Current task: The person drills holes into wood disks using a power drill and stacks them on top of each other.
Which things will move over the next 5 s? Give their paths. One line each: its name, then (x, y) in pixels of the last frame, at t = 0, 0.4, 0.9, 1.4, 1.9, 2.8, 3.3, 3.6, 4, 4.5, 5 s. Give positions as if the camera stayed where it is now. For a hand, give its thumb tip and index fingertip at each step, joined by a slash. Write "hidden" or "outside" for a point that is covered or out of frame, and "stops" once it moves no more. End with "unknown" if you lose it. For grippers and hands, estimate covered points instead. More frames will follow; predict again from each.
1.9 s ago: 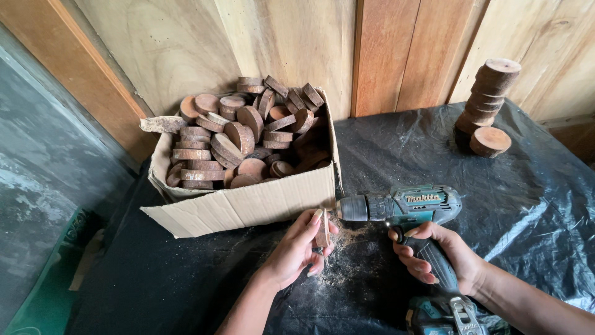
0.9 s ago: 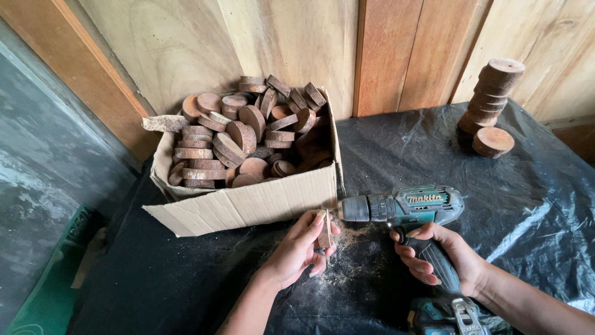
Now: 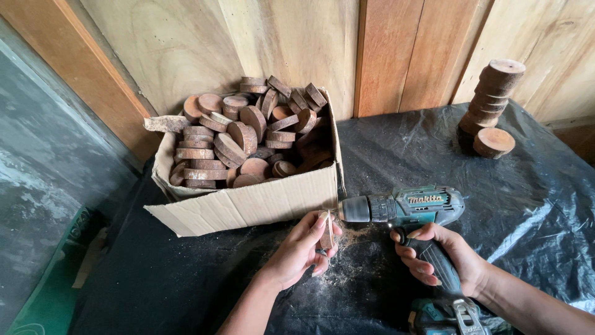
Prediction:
left hand: (323, 220)/(332, 228) (325, 222)/(332, 228) (326, 222)/(332, 230) (327, 223)/(333, 229) (327, 223)/(333, 229) (332, 227)/(336, 228) (336, 232)/(337, 228) (338, 232)/(337, 227) (337, 236)/(338, 223) (336, 230)/(338, 224) (334, 229)/(335, 224)

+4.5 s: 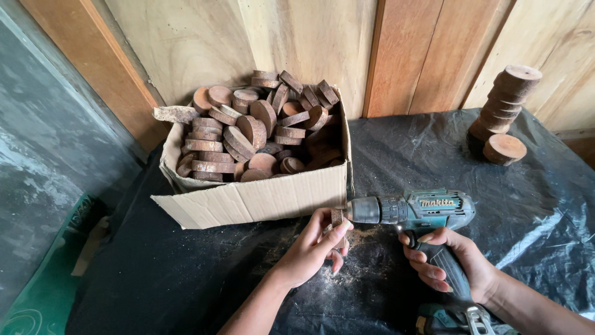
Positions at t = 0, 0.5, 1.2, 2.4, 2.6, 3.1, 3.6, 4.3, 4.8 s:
brown wood disk: (337, 224) (336, 224) (335, 225) (332, 226) (332, 226) (331, 225) (330, 225) (320, 220) (326, 228)
left hand: (344, 229)/(346, 224) (342, 228)/(343, 224) (342, 225)/(341, 224) (338, 222)/(338, 224) (338, 221)/(338, 223) (336, 221)/(338, 223) (336, 220)/(337, 223) (331, 234)/(335, 216) (341, 248)/(348, 229)
right hand: (425, 240)/(408, 243) (426, 241)/(408, 243) (425, 241)/(409, 243) (426, 241)/(408, 243) (427, 241)/(409, 244) (427, 241)/(410, 244) (427, 241)/(411, 243) (432, 231)/(429, 247) (418, 229)/(403, 234)

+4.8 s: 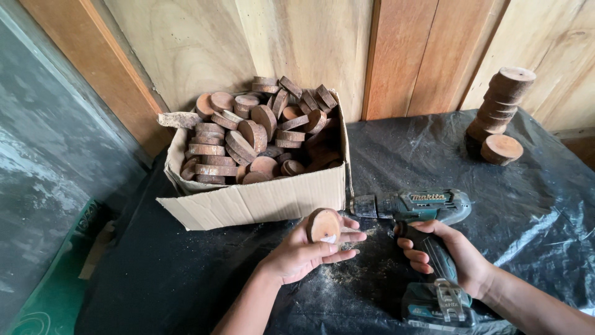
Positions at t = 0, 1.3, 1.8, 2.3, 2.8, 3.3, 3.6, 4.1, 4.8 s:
brown wood disk: (324, 227) (325, 226) (329, 232) (332, 231) (322, 221) (390, 151) (481, 118) (521, 128) (502, 130)
left hand: (339, 246)/(347, 228) (347, 242)/(330, 212) (332, 227)/(329, 217) (324, 225)/(329, 208) (316, 210)/(313, 199) (315, 209)/(324, 210) (311, 210)/(321, 211) (318, 217)/(329, 219) (328, 224)/(336, 222)
right hand: (415, 228)/(401, 233) (424, 244)/(426, 240) (423, 248)/(453, 259) (335, 230)/(335, 222) (327, 228)/(331, 221) (401, 145)/(382, 143) (474, 110)/(471, 110) (519, 119)/(531, 100) (479, 143)/(506, 117)

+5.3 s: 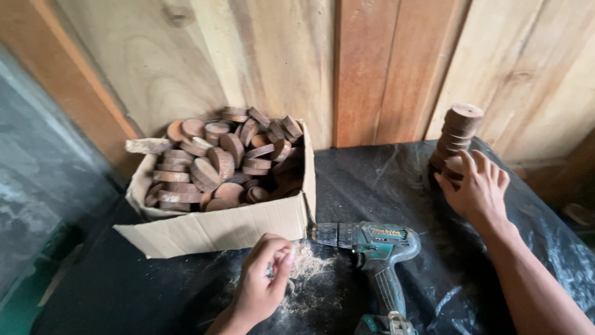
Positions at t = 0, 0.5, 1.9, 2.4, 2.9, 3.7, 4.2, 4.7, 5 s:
teal Makita cordless drill: (379, 255) (379, 255) (379, 255) (379, 255) (379, 255) (403, 266) (401, 256) (385, 256) (386, 255)
brown wood disk: (260, 151) (262, 153) (301, 245) (299, 245) (301, 251) (291, 245) (296, 250) stops
left hand: (292, 255)/(295, 253) (268, 149)/(252, 137) (292, 243)/(309, 233) (290, 241)/(305, 236) (289, 247)/(304, 244) (297, 264)/(298, 238) (297, 265)/(299, 235) (297, 268)/(292, 234) (294, 263)/(293, 239)
right hand: (437, 178)/(459, 151) (423, 182)/(434, 154) (426, 179)/(432, 156) (401, 211)/(424, 232) (403, 272)/(405, 292) (410, 265)/(389, 266) (403, 266)/(379, 254) (382, 267)/(362, 267) (380, 273)/(361, 268)

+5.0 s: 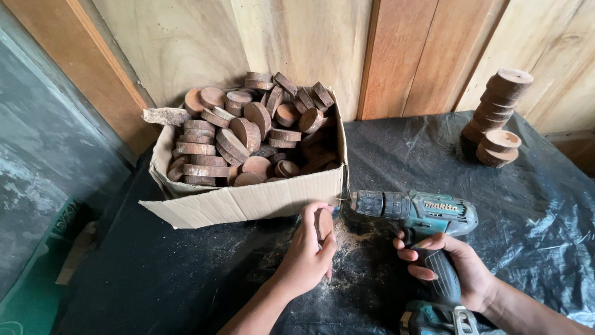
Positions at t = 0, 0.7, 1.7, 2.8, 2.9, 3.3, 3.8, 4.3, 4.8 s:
left hand: (333, 237)/(331, 212) (334, 238)/(327, 204) stops

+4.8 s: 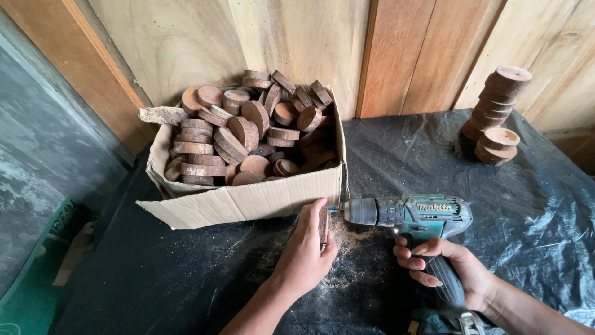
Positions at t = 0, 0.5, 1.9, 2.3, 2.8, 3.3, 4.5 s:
left hand: (332, 236)/(325, 200) (332, 236)/(325, 200) (334, 235)/(327, 201) (336, 235)/(328, 201) (331, 221)/(331, 202) (330, 222)/(338, 222) (338, 229)/(338, 211)
right hand: (420, 254)/(405, 246) (421, 253)/(404, 246) (419, 253)/(404, 246) (419, 254)/(404, 245) (422, 254)/(404, 246) (422, 253)/(405, 245) (418, 241)/(407, 245)

